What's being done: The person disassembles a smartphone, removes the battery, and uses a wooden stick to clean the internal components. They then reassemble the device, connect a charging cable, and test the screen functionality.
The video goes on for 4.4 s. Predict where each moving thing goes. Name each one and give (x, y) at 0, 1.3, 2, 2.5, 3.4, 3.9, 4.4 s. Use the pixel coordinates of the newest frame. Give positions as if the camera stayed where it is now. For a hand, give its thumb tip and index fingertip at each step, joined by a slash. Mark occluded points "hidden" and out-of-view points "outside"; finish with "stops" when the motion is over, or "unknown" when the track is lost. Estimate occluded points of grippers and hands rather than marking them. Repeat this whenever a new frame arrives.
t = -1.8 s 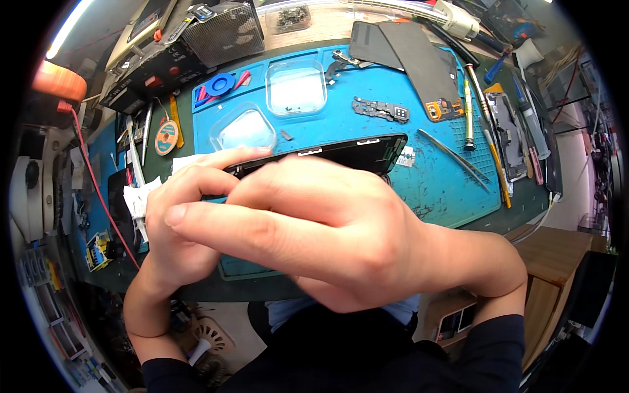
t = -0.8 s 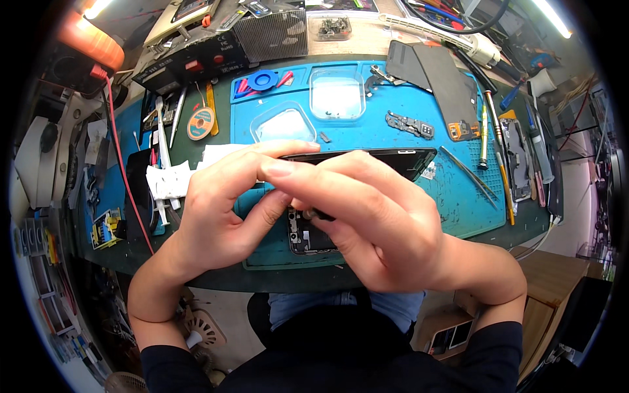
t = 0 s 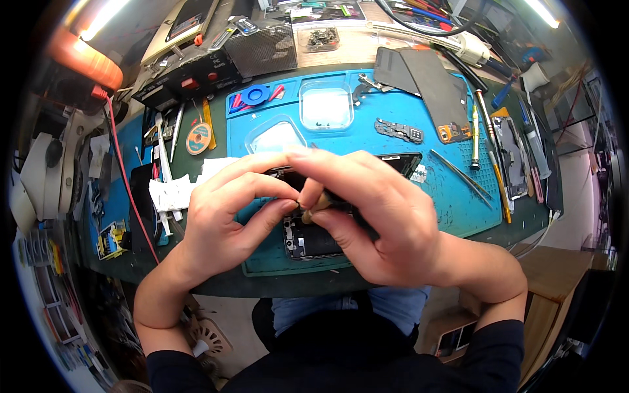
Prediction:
black phone display panel: (344, 172) (344, 173) (322, 182) (337, 182) (327, 187) (342, 170) (346, 171)
gold precision screwdriver: (316, 207) (336, 198) (359, 187) (427, 177) (437, 194) (518, 141) (487, 174)
left hand: (285, 207)/(286, 193) (284, 210)/(284, 197) (291, 212)/(292, 201) (286, 217)/(288, 208) (263, 147)/(264, 139) (271, 181)/(281, 150) (281, 186)/(296, 151)
right hand: (322, 207)/(294, 150) (323, 203)/(308, 139) (341, 191)/(350, 103) (385, 179)/(389, 164) (384, 181)/(389, 173) (492, 138)/(495, 120) (471, 190)/(475, 178)

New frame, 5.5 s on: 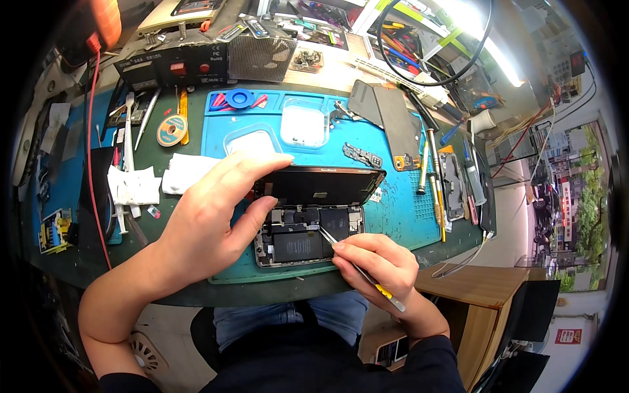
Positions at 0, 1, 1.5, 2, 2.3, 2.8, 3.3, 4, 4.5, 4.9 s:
metal tweezers with yellow band: (362, 269) (347, 275) (350, 279) (340, 277) (330, 278) (341, 286) (385, 115) (391, 142) (356, 239) (335, 230)
thin metal connector bracket: (298, 228) (298, 228) (298, 228) (298, 228) (297, 227) (307, 232) (319, 118) (309, 123) stops
right hand: (336, 258)/(340, 247) (328, 265)/(330, 253) (325, 273)/(331, 253) (318, 268)/(322, 251) (312, 265)/(316, 250) (328, 269)/(333, 256) (357, 112)/(350, 121) (387, 175)/(392, 156) (358, 247)/(349, 235) (327, 233)/(332, 225)

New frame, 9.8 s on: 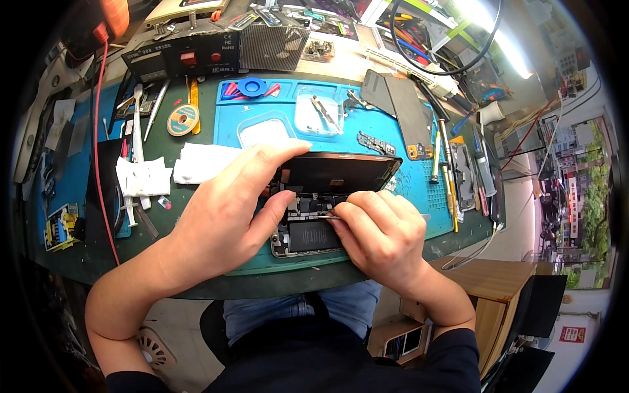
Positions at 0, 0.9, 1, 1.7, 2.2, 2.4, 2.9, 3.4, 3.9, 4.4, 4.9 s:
metal tweezers with yellow band: (340, 217) (342, 216) (342, 217) (318, 220) (326, 217) (336, 216) (323, 257) (318, 260) (312, 259) (311, 262) (359, 264)
left hand: (280, 197)/(302, 147) (277, 194)/(304, 148) (276, 193)/(304, 148) (273, 193)/(305, 148) (276, 192)/(308, 147) (275, 211)/(304, 196) (273, 221)/(283, 212) (271, 218)/(278, 210) (271, 217)/(279, 209) (275, 218)/(293, 203) (274, 173)/(294, 142)
right hand: (338, 219)/(344, 212) (336, 219)/(342, 211) (334, 220)/(341, 211) (327, 220)/(329, 211) (322, 219)/(327, 209) (331, 215)/(338, 207) (316, 251)/(312, 233) (309, 259)/(299, 232) (311, 257)/(299, 234) (312, 257)/(293, 232) (340, 255)/(338, 235)

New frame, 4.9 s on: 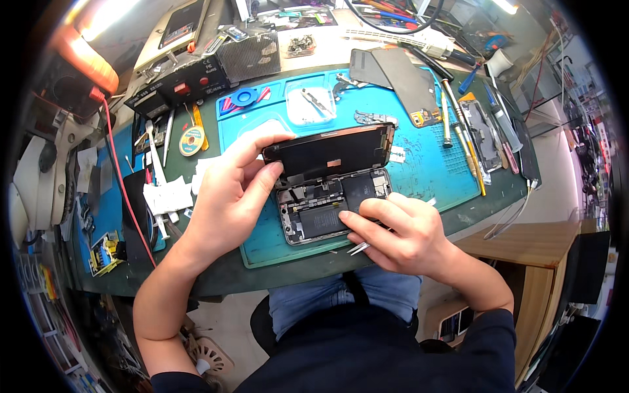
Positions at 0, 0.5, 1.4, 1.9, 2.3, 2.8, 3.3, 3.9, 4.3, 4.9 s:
black phone display panel: (330, 152) (326, 142) (165, 27) stops
phone display panel with worn glossy backing: (482, 135) (482, 135) (482, 135) (482, 135) (482, 135) (475, 128) (452, 123) (324, 146) (324, 159) (319, 163)
metal tweezers with yellow band: (368, 243) (367, 245) (408, 229) (439, 157) (450, 181) (450, 181) (450, 181) hidden hidden hidden
left hand: (276, 170)/(288, 137) (268, 161)/(277, 126) (135, 36)/(142, 34) (113, 39)/(122, 46) unknown
right hand: (361, 237)/(351, 217) (361, 238)/(349, 217) (356, 231)/(352, 209) (415, 164)/(417, 145) (475, 155)/(496, 141) (467, 135)/(483, 126) (445, 146)/(454, 122) (338, 159)/(323, 113) (350, 167)/(325, 126) (342, 170)/(320, 135)

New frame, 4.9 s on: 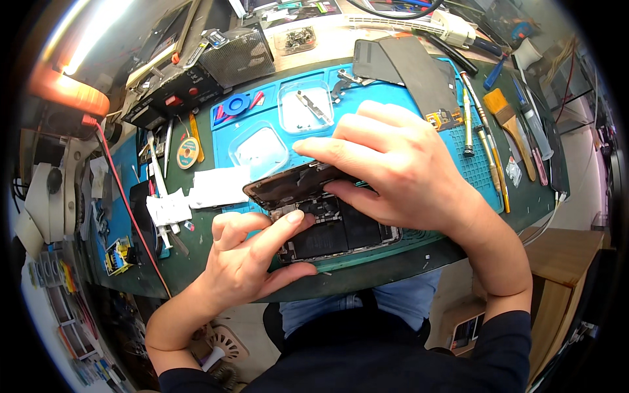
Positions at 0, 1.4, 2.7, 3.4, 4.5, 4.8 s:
phone display panel with worn glossy backing: (307, 183) (307, 186) (319, 181) (314, 179) (326, 177) (325, 176)
left hand: (307, 266)/(300, 213) (306, 264)/(315, 224) (310, 199)/(286, 123) (322, 206)/(298, 142) (320, 205)/(303, 148) (321, 205)/(303, 151)
right hand: (342, 184)/(309, 149) (336, 186)/(308, 151) (340, 183)/(314, 145) (346, 186)/(312, 141) (375, 243)/(350, 219) (374, 244)/(349, 220)

